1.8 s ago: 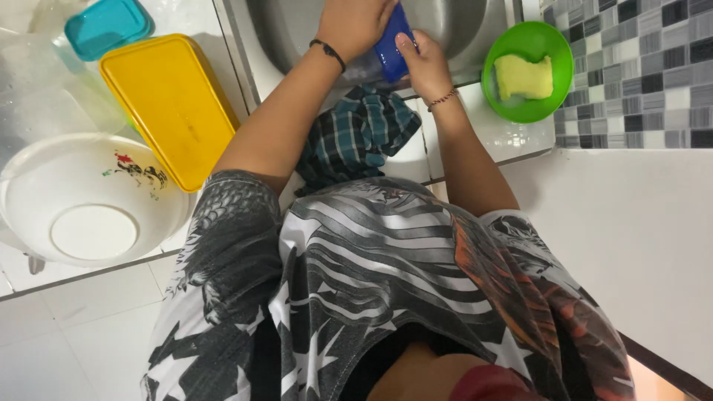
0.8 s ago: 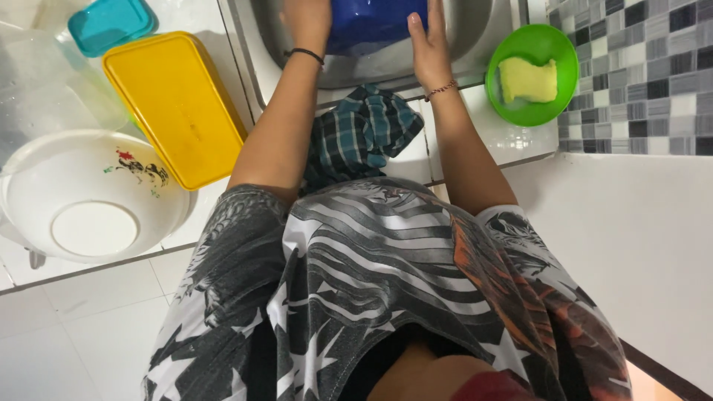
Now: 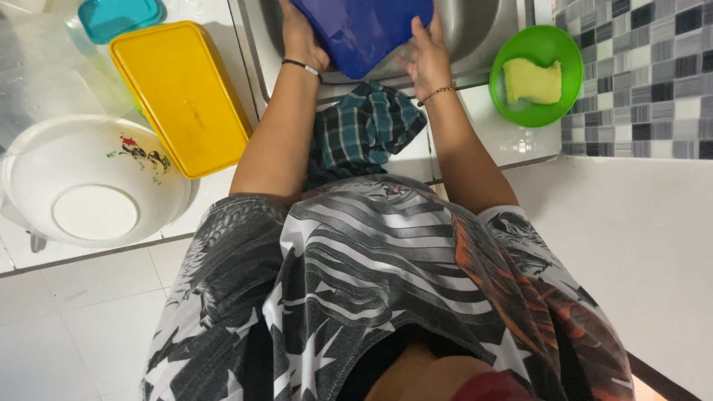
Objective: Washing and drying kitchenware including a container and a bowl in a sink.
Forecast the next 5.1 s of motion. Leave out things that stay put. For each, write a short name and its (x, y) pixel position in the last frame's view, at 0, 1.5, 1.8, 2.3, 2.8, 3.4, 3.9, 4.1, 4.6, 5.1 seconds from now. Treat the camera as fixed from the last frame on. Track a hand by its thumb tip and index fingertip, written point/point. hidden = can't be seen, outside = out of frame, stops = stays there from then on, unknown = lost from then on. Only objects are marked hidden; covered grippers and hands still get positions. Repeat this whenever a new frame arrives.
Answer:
blue divided plastic container: (362, 28) (404, 27) (428, 29) (405, 19) (376, 23) (407, 41) (431, 55) (443, 47) (483, 35) (474, 34)
left hand: outside/(311, 1) (382, 19)/(331, 11) (398, 33)/(390, 13) (406, 62)/(393, 1) outside (337, 16)/(350, 14) (362, 27)/(375, 27) (370, 13)/(383, 17) outside outside
right hand: (416, 21)/(431, 3) (446, 18)/(445, 16) (453, 18)/(467, 7) (444, 4)/outside (433, 22)/(434, 8) (442, 71)/(467, 38) (455, 95)/(489, 62) (452, 89)/(511, 59) (463, 88)/(533, 63) (468, 80)/(525, 51)

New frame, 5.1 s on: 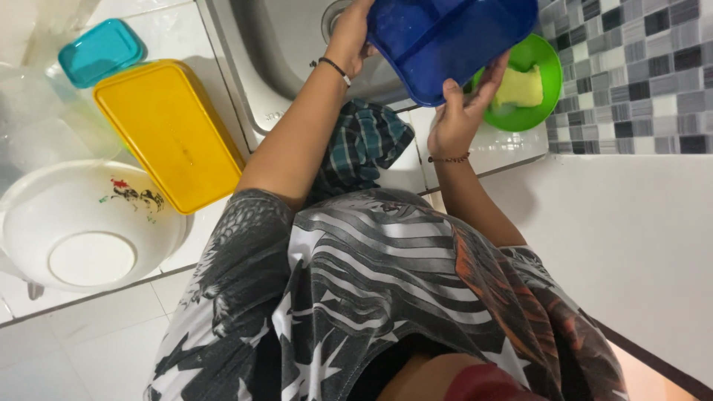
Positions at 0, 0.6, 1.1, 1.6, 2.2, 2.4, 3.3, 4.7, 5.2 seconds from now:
blue divided plastic container: (451, 39) (419, 41) (443, 39) (415, 32) (367, 38) (364, 39) (361, 39) (360, 35) (349, 36)
left hand: outside/(385, 5) (348, 2)/(362, 11) outside/(380, 5) outside (296, 20)/(301, 10) (297, 24)/(301, 10) (309, 43)/(302, 33) (364, 29)/outside (401, 33)/(414, 3)
right hand: (448, 84)/(501, 54) (446, 74)/(476, 40) (444, 86)/(499, 46) (432, 68)/(473, 29) (407, 63)/(427, 18) (406, 60)/(424, 20) (412, 52)/(426, 19) (380, 43)/(371, 37) (395, 42)/(384, 31)

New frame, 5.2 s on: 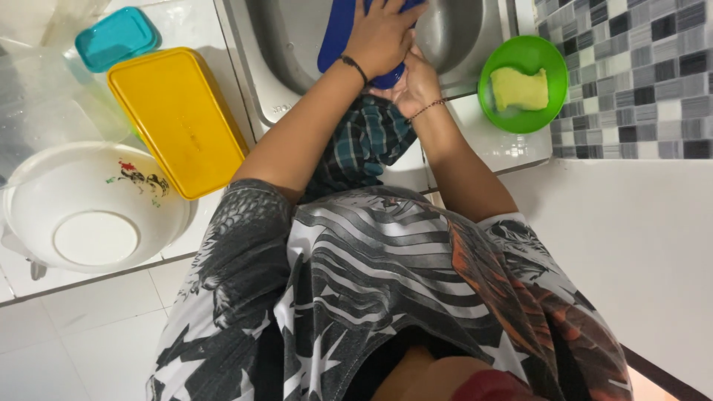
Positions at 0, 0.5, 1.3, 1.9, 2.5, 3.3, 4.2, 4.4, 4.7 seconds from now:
blue divided plastic container: (359, 36) (391, 33) (398, 31) (366, 29) (386, 39) (392, 54) (427, 44) (433, 38) (438, 29)
left hand: (411, 34)/(424, 4) outside/(363, 5) (397, 32)/(381, 0) (343, 27)/(291, 7) (343, 51)/(317, 18) (349, 61)/(313, 35) (365, 40)/(364, 40) (379, 24)/(380, 26) (389, 6)/(397, 7)
right hand: (404, 43)/(393, 32) (422, 41)/(412, 31) (408, 28)/(408, 17) (372, 65)/(372, 42) (426, 55)/(460, 34) (437, 80)/(464, 62) (445, 81)/(503, 46) stops

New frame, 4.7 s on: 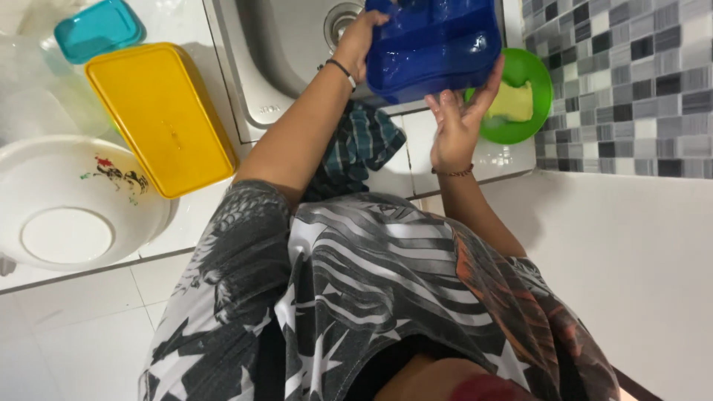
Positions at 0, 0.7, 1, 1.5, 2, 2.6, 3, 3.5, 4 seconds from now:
blue divided plastic container: (433, 42) (351, 31) (355, 30) (357, 36) (383, 41) (355, 22) (349, 28) (358, 35) (407, 57)
left hand: (386, 16)/(393, 18) (326, 7)/outside (375, 20)/(374, 5) (412, 38)/(419, 9) (376, 17)/outside (378, 41)/(372, 13) (340, 25)/(287, 9) (329, 44)/(287, 26) (348, 40)/(343, 25)
right hand: (442, 95)/(500, 61) (345, 78)/(350, 50) (392, 36)/(388, 25) (410, 56)/(396, 47) (424, 50)/(410, 43) (382, 21)/(380, 13) (346, 66)/(353, 50) (405, 54)/(436, 32) (436, 75)/(472, 64)

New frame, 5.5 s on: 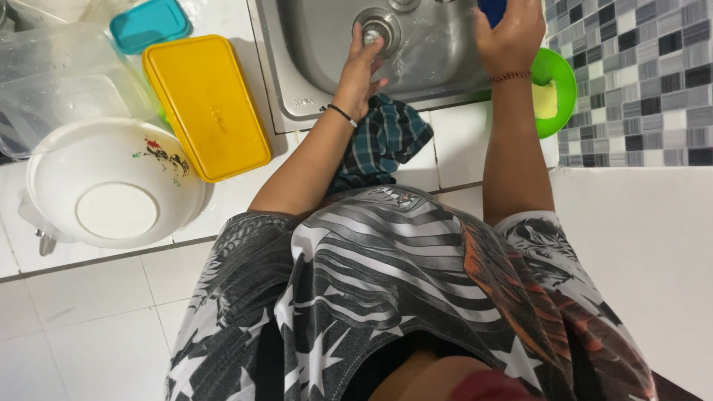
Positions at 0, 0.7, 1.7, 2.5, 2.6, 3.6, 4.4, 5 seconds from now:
blue divided plastic container: (492, 11) (419, 29) (448, 45) (398, 29) (386, 28) (366, 24) (375, 20) (371, 18)
left hand: (380, 40)/(357, 25) (374, 33)/(355, 24) (400, 48)/(403, 43) (368, 36)/(343, 18) (361, 35)/(331, 16) (353, 37)/(312, 6) (364, 50)/(339, 25) (370, 62)/(345, 36)
right hand: (480, 19)/outside (461, 34)/(475, 11) (486, 62)/(515, 52) (445, 34)/(448, 21) (437, 30)/(445, 11) (401, 22)/(392, 11) (402, 30)/(402, 20) (413, 39)/(402, 32)

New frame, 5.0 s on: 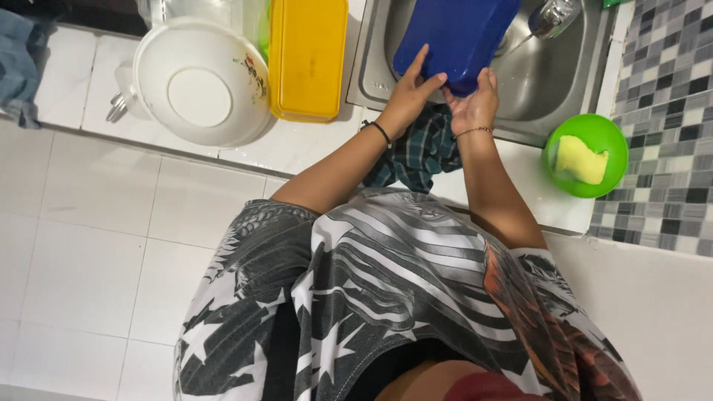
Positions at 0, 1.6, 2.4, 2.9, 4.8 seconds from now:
blue divided plastic container: (457, 36) (342, 32) (323, 19) (303, 18) outside
teal plaid cloth: (417, 150) (417, 150) (417, 150) (417, 150) outside
left hand: (444, 77)/(426, 45) (333, 38)/(298, 5) (312, 61)/(263, 16) (294, 41)/(255, 5) (210, 10)/outside
right hand: (489, 68)/(480, 58) (454, 95)/(450, 89) unknown

